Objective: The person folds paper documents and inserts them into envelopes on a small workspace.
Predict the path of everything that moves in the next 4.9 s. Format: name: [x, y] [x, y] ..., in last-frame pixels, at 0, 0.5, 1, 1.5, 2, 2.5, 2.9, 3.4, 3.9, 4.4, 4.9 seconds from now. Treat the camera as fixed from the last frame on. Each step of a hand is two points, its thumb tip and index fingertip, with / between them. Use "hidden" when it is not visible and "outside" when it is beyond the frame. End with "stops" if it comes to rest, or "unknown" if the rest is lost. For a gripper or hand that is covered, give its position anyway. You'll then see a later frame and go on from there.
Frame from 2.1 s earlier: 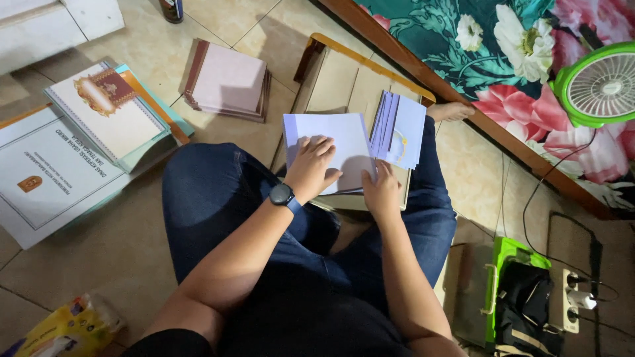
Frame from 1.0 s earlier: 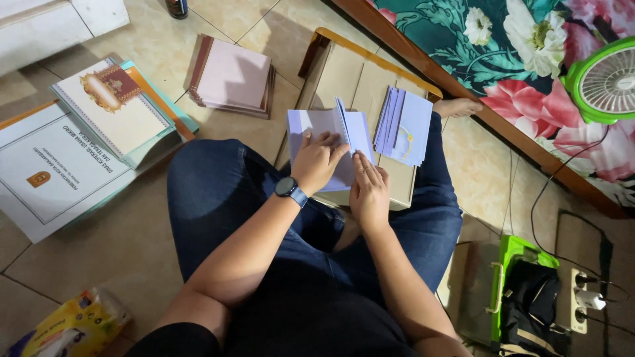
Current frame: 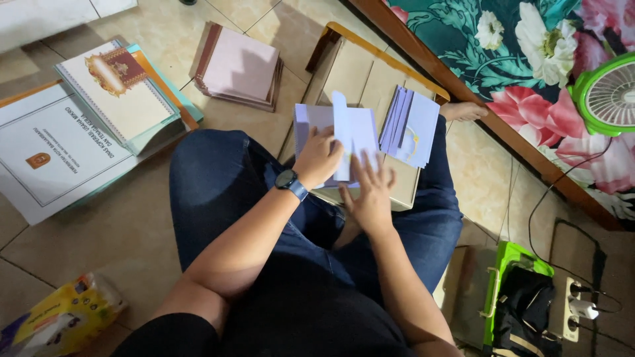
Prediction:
lavender invitation card: [349, 137] [344, 140] [339, 142] [344, 141] [345, 143] [341, 139] [340, 142] [346, 141] [394, 117] [420, 124] [421, 128]
left hand: [343, 143]/[343, 149] [338, 149]/[336, 125] [333, 143]/[330, 121] [331, 144]/[324, 119] [328, 145]/[325, 119] [325, 143]/[325, 119] [309, 135]/[295, 104] [305, 134]/[298, 127] [349, 136]/[352, 120] [350, 166]/[345, 138] [348, 172]/[346, 136]
right hand: [337, 184]/[353, 155] [347, 171]/[340, 156] [341, 136]/[331, 111] [346, 146]/[335, 121] [349, 176]/[345, 150] [333, 132]/[334, 106] [336, 163]/[342, 137] [322, 169]/[328, 140] [405, 149]/[407, 132] [394, 153]/[405, 142] [366, 167]/[371, 157]

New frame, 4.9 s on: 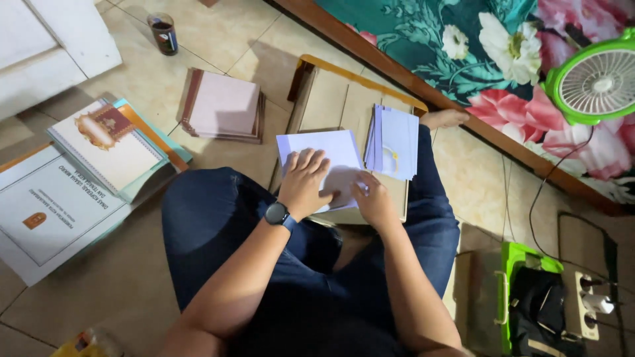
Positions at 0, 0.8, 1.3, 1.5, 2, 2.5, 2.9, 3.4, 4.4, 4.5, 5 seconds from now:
lavender invitation card: [325, 169] [331, 160] [335, 162] [322, 169] [318, 172] [317, 171] [319, 172] [324, 168] [402, 142] stops
left hand: [335, 195]/[328, 161] [336, 168]/[332, 170] [324, 170]/[325, 151] [311, 173]/[290, 127] [317, 171]/[317, 152] [315, 170]/[311, 149] [310, 173]/[307, 151] [300, 166]/[297, 139] [342, 185]/[339, 166] [342, 186]/[336, 163] [341, 187]/[330, 162]
right hand: [353, 187]/[356, 177] [348, 196]/[342, 176] [325, 199]/[359, 161] [338, 192]/[330, 171] [332, 186]/[319, 165] [323, 172]/[314, 149] [336, 205]/[329, 186] [305, 206]/[307, 184] [405, 163]/[411, 151] [402, 164]/[413, 152] [353, 188]/[366, 174]

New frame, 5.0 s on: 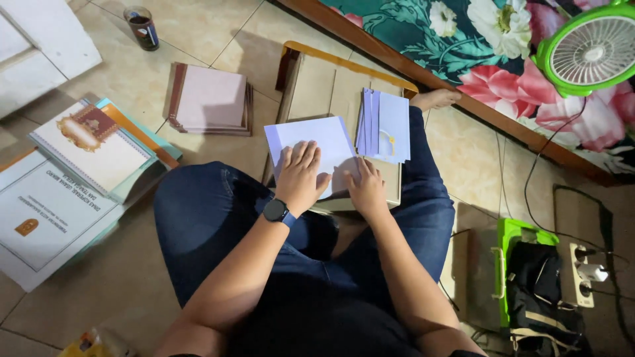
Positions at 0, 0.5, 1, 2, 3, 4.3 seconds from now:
lavender invitation card: [314, 157] [319, 150] [324, 150] [310, 157] [310, 140] [385, 129]
left hand: [331, 174]/[318, 148] [329, 159]/[326, 156] [313, 160]/[305, 135] [301, 162]/[297, 139] [300, 155]/[293, 146] [329, 175]/[319, 150]
right hand: [344, 174]/[357, 159] [341, 185]/[330, 157] [329, 184]/[347, 152] [306, 159]/[302, 134] [321, 183]/[322, 157] [349, 176]/[359, 160]

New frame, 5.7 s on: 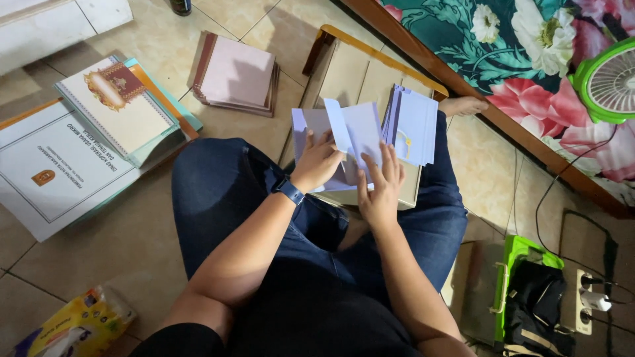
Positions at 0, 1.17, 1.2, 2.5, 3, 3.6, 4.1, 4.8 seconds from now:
lavender invitation card: [353, 137] [347, 137] [349, 137] [329, 148] [334, 145] [342, 129] [417, 125] [416, 126]
left hand: [342, 152]/[350, 146] [348, 146]/[348, 147] [348, 145]/[348, 146] [325, 148]/[323, 126] [314, 143]/[290, 114] [328, 137]/[319, 124] [355, 167]/[356, 145] [353, 167]/[344, 138]
right hand: [359, 170]/[361, 156] [365, 176]/[362, 154] [365, 176]/[362, 154] [339, 150]/[330, 127] [346, 173]/[337, 148] [355, 172]/[355, 143] [424, 154]/[424, 135] [369, 168]/[381, 149]

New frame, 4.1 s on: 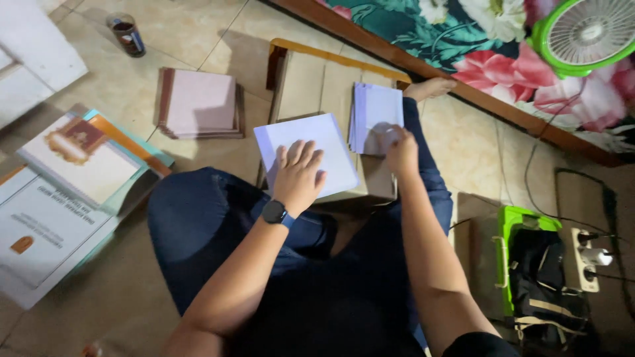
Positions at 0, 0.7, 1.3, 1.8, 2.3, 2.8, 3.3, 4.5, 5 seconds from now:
lavender invitation card: [308, 155] [306, 154] [312, 151] [304, 159] [297, 158] [298, 158] [296, 157] [303, 148] [368, 114]
left hand: [325, 173]/[321, 152] [323, 173]/[309, 147] [318, 159]/[316, 152] [286, 161]/[286, 129] [294, 157]/[287, 136] [293, 157]/[287, 137] [290, 157]/[284, 136] [290, 157]/[285, 146] [325, 167]/[319, 148]
right hand: [396, 144]/[391, 126] [342, 170]/[350, 149] [325, 184]/[325, 156] [313, 189]/[304, 168] [296, 142]/[284, 123] [305, 162]/[293, 140] [313, 178]/[298, 153] [302, 194]/[302, 161] [391, 146]/[389, 128]

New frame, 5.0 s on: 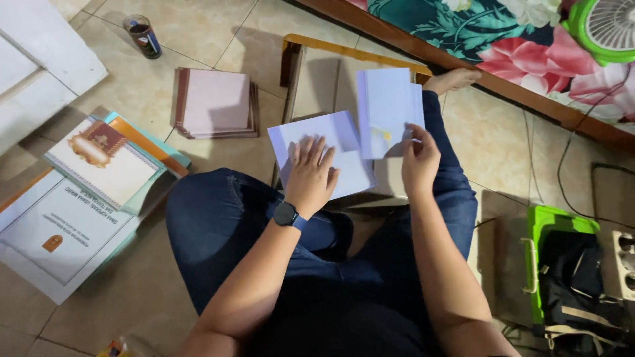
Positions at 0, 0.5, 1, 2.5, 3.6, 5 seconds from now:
left hand: [339, 167]/[332, 147] [340, 171]/[325, 146] [336, 161]/[327, 148] [313, 160]/[312, 139] [310, 158]/[302, 135] [304, 157]/[298, 153]
right hand: [409, 144]/[407, 126] [372, 163]/[380, 149] [352, 179]/[346, 149] [329, 191]/[316, 171] [312, 143]/[303, 121] [320, 193]/[315, 165]

